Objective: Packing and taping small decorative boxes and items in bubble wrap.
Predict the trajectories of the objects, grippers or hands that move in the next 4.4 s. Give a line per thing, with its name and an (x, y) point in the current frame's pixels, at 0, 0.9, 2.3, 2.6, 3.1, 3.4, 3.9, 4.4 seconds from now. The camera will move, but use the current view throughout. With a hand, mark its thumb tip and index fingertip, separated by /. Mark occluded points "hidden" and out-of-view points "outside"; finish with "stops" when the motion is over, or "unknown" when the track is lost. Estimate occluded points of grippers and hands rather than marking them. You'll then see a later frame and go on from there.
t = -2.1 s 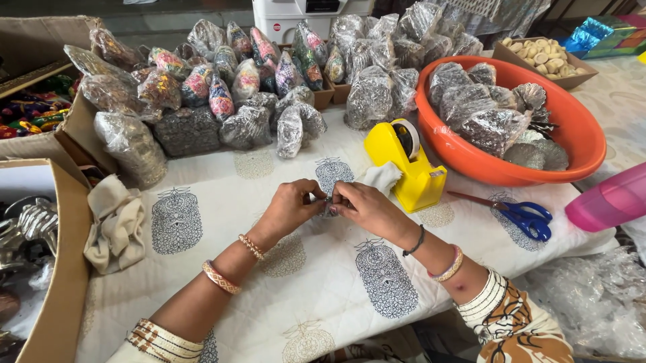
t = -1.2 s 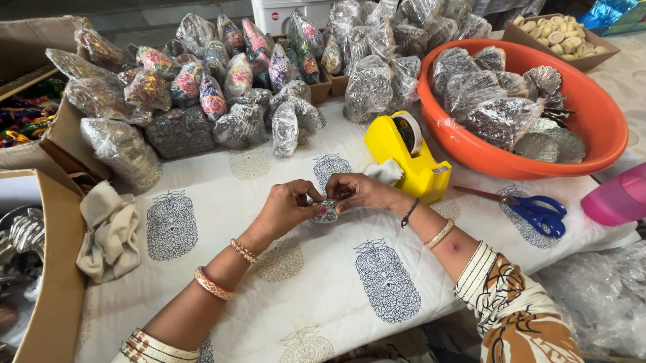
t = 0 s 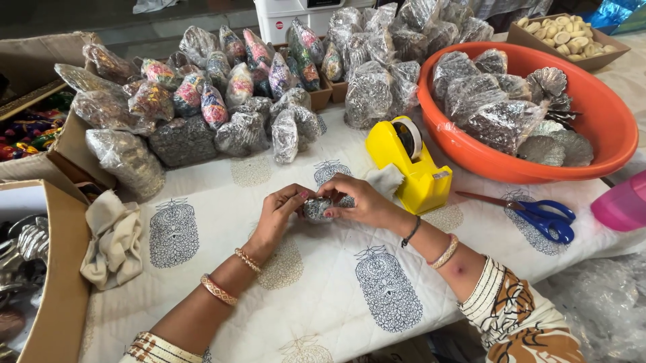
small bubble-wrapped decorative box: (318, 210) (319, 213) (318, 208) (318, 209) (317, 212) (321, 213) (316, 219) (322, 192)
left hand: (303, 197)/(314, 199) (304, 197)/(305, 198) (316, 218)/(313, 196) (318, 221)/(312, 196) (317, 225)/(312, 205) (320, 228)/(314, 205) (312, 209)/(309, 203) (304, 199)/(291, 187)
right hand: (325, 217)/(320, 196) (322, 215)/(319, 202) (327, 203)/(323, 197) (327, 203)/(324, 197) (324, 207)/(322, 199) (325, 203)/(325, 200) (322, 208)/(319, 204) (331, 189)/(329, 185)

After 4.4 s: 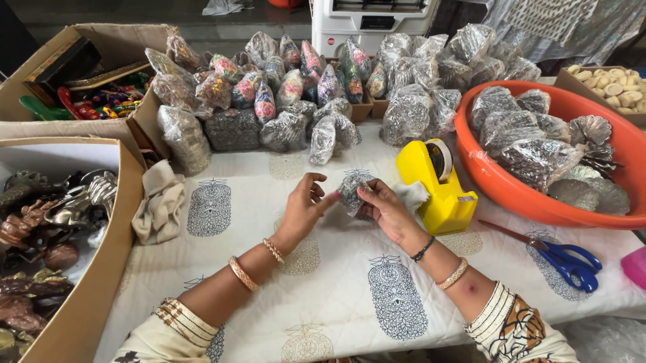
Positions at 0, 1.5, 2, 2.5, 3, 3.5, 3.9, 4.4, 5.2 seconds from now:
small bubble-wrapped decorative box: (353, 193) (354, 193) (356, 192) (358, 190) (359, 190) (357, 195) (356, 203) (342, 206) (342, 212)
left hand: (337, 195)/(326, 183) (345, 212)/(341, 181) (340, 202)/(339, 199) (338, 200)/(337, 193) (339, 203)/(337, 196) (333, 204)/(328, 191) (332, 205)/(336, 191) (332, 201)/(333, 194) (333, 208)/(343, 192)
right hand: (363, 190)/(360, 187) (368, 192)/(356, 182) (365, 193)/(357, 182) (362, 196)/(359, 180) (362, 197)/(360, 182) (355, 210)/(362, 185) (346, 221)/(352, 196) (348, 226)/(344, 190) (355, 211)/(350, 196)

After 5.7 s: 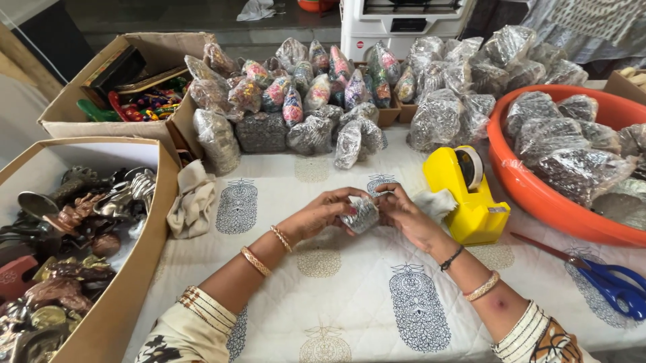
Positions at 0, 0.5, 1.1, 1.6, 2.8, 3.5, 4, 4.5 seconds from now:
small bubble-wrapped decorative box: (360, 214) (260, 162) (256, 160) (253, 154) (263, 160) stops
left hand: (354, 211)/(369, 197) (260, 153)/(261, 144) (258, 154)/(248, 157) (259, 165)/(251, 154) (311, 273)/(309, 241) unknown
right hand: (382, 206)/(377, 191) (385, 196)/(378, 195) (381, 199)/(374, 197) (377, 201)/(370, 198) (368, 236)/(370, 226) (422, 332)/(423, 299) (529, 358)/(530, 362) outside

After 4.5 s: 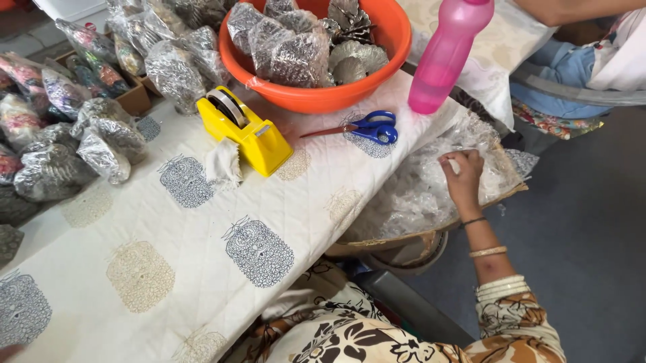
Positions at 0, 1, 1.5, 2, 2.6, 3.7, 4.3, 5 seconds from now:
clear bubble wrap sheet: (444, 176) (417, 191) (374, 209) (308, 189) (251, 218) (204, 240) (164, 254) (151, 232)
left hand: (41, 344)/(45, 312) (391, 233)/(401, 185) (337, 208)/(350, 195) (272, 206)/(262, 207) (229, 249)/(221, 209) (221, 261)/(205, 203) (163, 271)/(158, 229) (191, 302)/(193, 240)
right hand: (436, 166)/(441, 160) (401, 196)/(401, 194) (406, 190)/(405, 182) (348, 201)/(347, 188) (262, 195)/(259, 183) (263, 202)/(254, 178) (180, 224)/(147, 192) (171, 110)/(164, 97)

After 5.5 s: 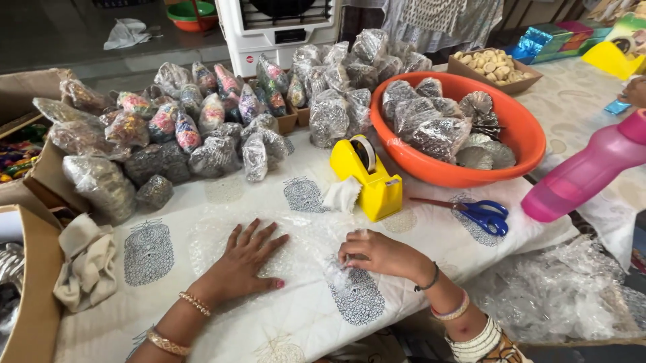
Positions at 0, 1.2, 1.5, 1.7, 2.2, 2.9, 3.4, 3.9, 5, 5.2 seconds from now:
silver leaf-shaped dish: (500, 155) (500, 155) (500, 155) (500, 155) (500, 155) (515, 123) (486, 130) (488, 118) stops
left hand: (285, 286)/(285, 235) (283, 290)/(285, 237) (281, 288)/(285, 235) (282, 286)/(284, 234) (278, 283)/(276, 238) (279, 276)/(275, 237) (278, 276)/(274, 238) (276, 272)/(274, 242) (280, 270)/(277, 236) (281, 268)/(279, 236)
right hand: (348, 276)/(343, 265) (372, 272)/(372, 265) (451, 193)/(447, 190) (500, 123)/(507, 123) (497, 128)/(497, 125) (527, 110)/(521, 104) (468, 145)/(470, 128) (489, 111)/(501, 107) (477, 143)/(470, 134) (476, 147)/(469, 132)

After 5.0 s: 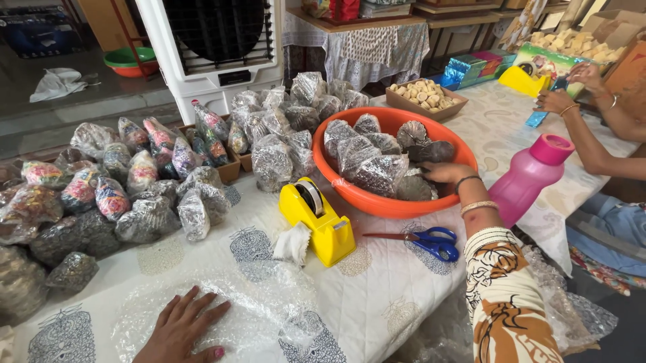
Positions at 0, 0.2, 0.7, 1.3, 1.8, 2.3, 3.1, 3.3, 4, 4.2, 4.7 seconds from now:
clear bubble wrap sheet: (217, 313) (220, 309) (219, 304) (220, 302) (221, 303) (220, 303) (215, 302) (210, 314) (214, 324) stops
silver scalloped dish: (415, 188) (416, 186) (412, 187) (416, 178) (407, 184) (392, 195) stops
left hand: (226, 346)/(223, 303) (226, 344)/(225, 303) (227, 345)/(228, 301) (227, 348)/(233, 294) (225, 339)/(220, 284) outside/(216, 298) outside/(227, 300) (228, 335)/(223, 303) (230, 351)/(224, 287) (225, 347)/(218, 292) (270, 359)/outside
right hand: (421, 176)/(414, 167) (421, 180)/(413, 165) (426, 188)/(403, 168) (419, 163)/(419, 160) (379, 165)/(374, 169) (257, 252)/(251, 244) (276, 202)/(274, 194) (269, 269)/(269, 259) outside/(297, 342) (300, 322)/(291, 315) (300, 309)/(276, 287)

